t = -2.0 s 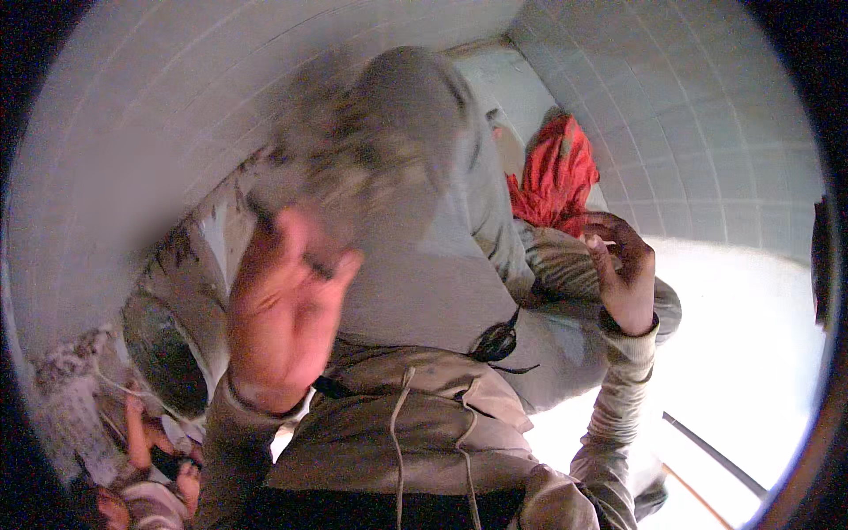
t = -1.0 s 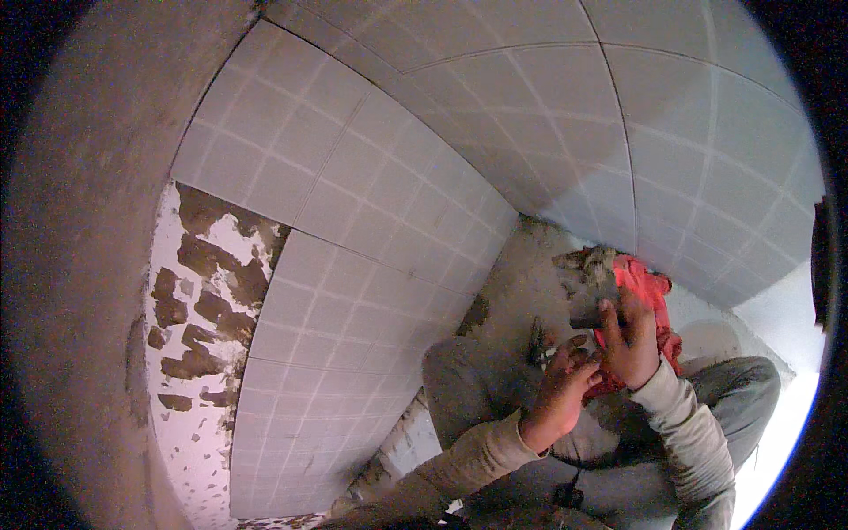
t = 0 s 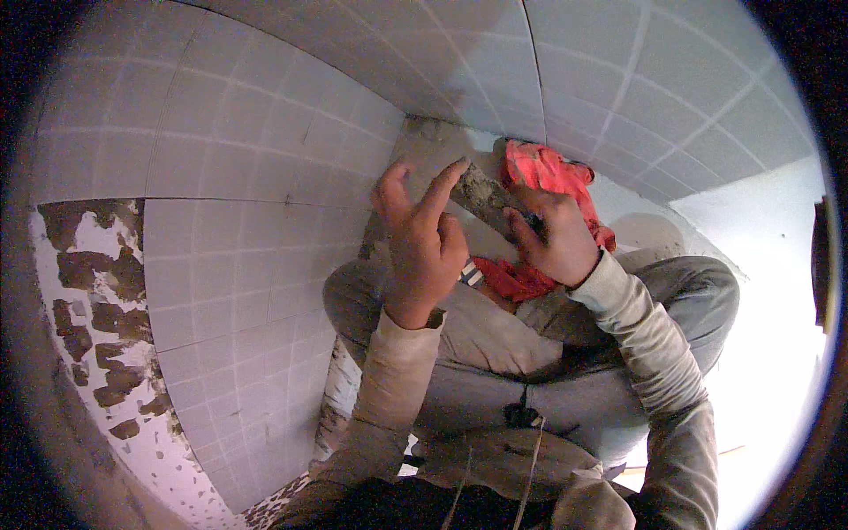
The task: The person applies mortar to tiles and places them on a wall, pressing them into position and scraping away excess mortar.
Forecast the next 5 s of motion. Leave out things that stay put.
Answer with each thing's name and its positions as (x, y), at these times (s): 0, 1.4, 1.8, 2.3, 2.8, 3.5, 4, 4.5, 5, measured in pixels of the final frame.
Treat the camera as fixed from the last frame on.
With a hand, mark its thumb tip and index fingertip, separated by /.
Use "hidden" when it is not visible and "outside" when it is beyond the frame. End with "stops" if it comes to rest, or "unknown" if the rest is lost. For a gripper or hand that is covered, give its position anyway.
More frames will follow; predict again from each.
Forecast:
metal putty scraper with dark handle: (489, 201) (500, 207) (500, 200) (518, 204) (508, 206) (499, 204) (485, 209) stops
left hand: (437, 217)/(457, 164) (456, 220)/(473, 176) (455, 220)/(471, 181) (495, 201)/(479, 189) (479, 196)/(462, 187) unknown
right hand: (513, 217)/(512, 198) (516, 210)/(512, 200) (516, 204)/(509, 196) (516, 217)/(513, 212) (521, 210)/(513, 201) (508, 199)/(510, 190) (502, 210)/(504, 198) (498, 217)/(504, 202) (498, 204)/(506, 199)

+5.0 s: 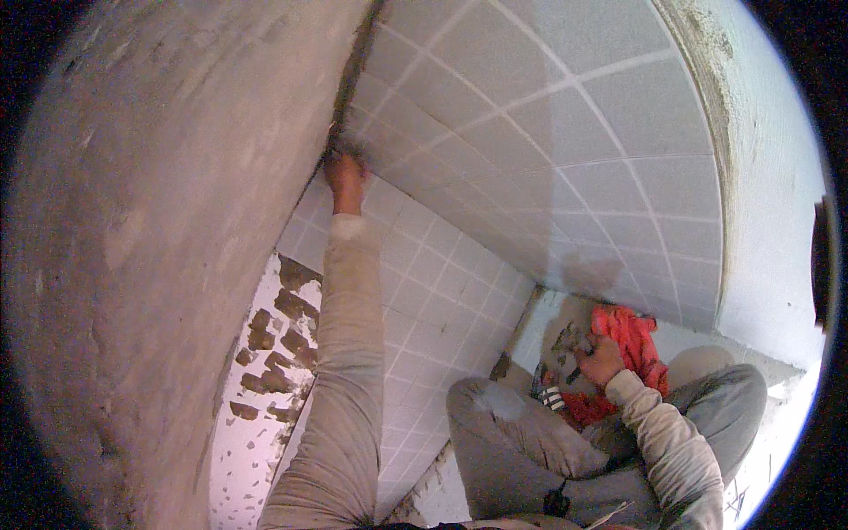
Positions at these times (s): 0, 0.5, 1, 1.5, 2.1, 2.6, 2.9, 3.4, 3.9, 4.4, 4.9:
left hand: (349, 142)/(351, 142) (342, 150)/(347, 144) (353, 158)/(349, 148) (351, 157)/(343, 151) (350, 159)/(342, 151) (347, 165)/(347, 156) (351, 161)/(353, 156) (345, 160)/(345, 152) (338, 157)/(337, 156) (352, 143)/(357, 149) (372, 205)/(367, 183)

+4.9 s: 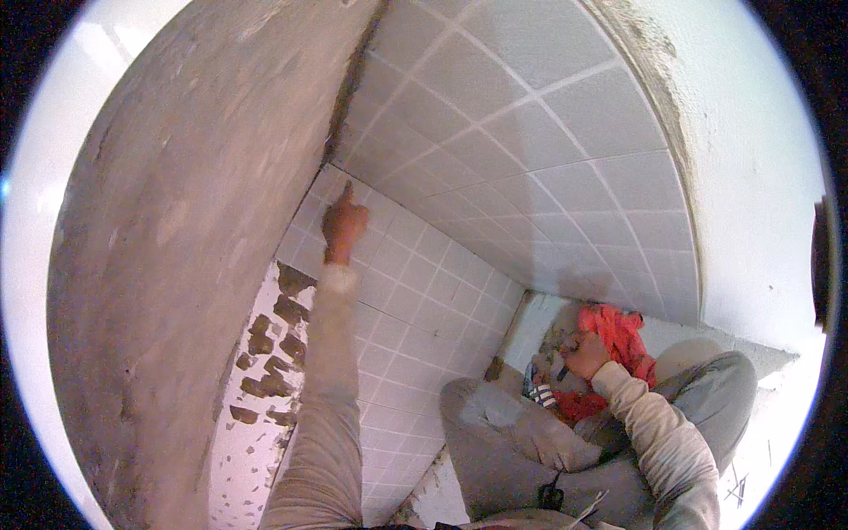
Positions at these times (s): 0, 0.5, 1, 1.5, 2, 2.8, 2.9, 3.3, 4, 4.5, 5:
metal putty scraper with dark handle: (558, 355) (569, 322) (578, 329) (583, 327) (592, 328) (716, 369) (718, 357) (726, 363) (717, 361) (717, 356) (730, 359)
left hand: (358, 212)/(353, 190) (512, 325)/(517, 299) (535, 350)/(544, 314) (550, 349)/(561, 322) (541, 348)/(537, 325) (467, 246)/(439, 215) (422, 209)/(394, 189) (361, 159)/(335, 157) (317, 141)/(301, 139) (356, 130)/(330, 136) (354, 126)/(334, 117)
right hand: (560, 349)/(569, 344) (578, 324)/(583, 310) (582, 327)/(584, 314) (584, 322)/(587, 319) (601, 323)/(602, 323) (721, 366)/(722, 353) (724, 364)/(724, 354) (730, 363)/(731, 361) (723, 363)/(726, 355) (725, 363)/(730, 358) (734, 365)/(737, 356)

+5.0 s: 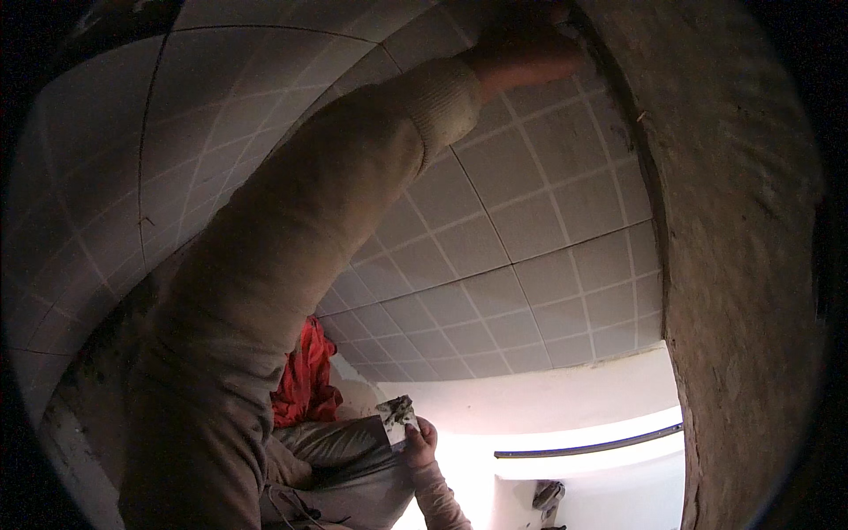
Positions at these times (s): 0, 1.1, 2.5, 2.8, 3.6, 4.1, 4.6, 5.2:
metal putty scraper with dark handle: (398, 421) (394, 418) (409, 386) (409, 385) (405, 388) (420, 418) stops
left hand: (559, 47)/(562, 0) (593, 98)/(599, 51) (382, 385)/(407, 358) (386, 387)/(405, 364) (387, 398)/(405, 375) (587, 93)/(574, 37) (622, 108)/(607, 45) (615, 78)/(585, 9)
right hand: (406, 427)/(402, 421) (409, 428)/(404, 422) (421, 392)/(414, 384) (423, 388)/(412, 383) (416, 389)/(403, 391) (429, 426)/(422, 422) stops

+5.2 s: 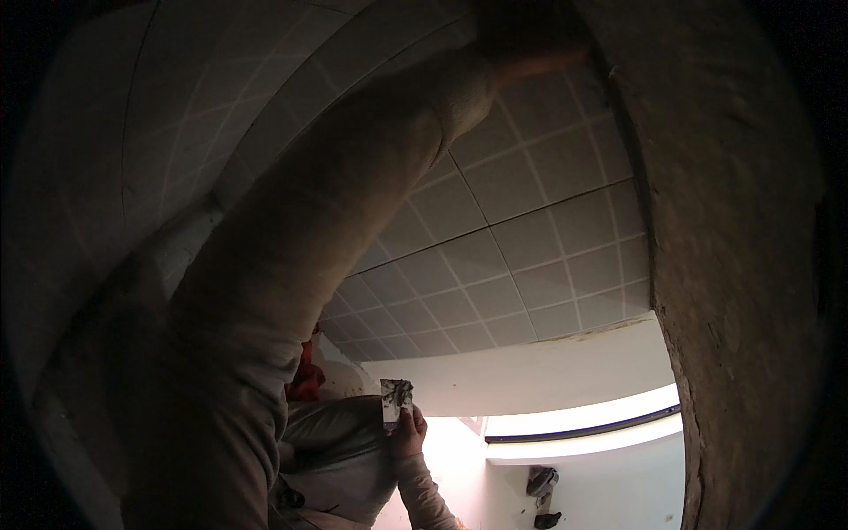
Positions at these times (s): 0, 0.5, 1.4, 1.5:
left hand: (577, 27)/outside (563, 83)/(562, 26) outside outside

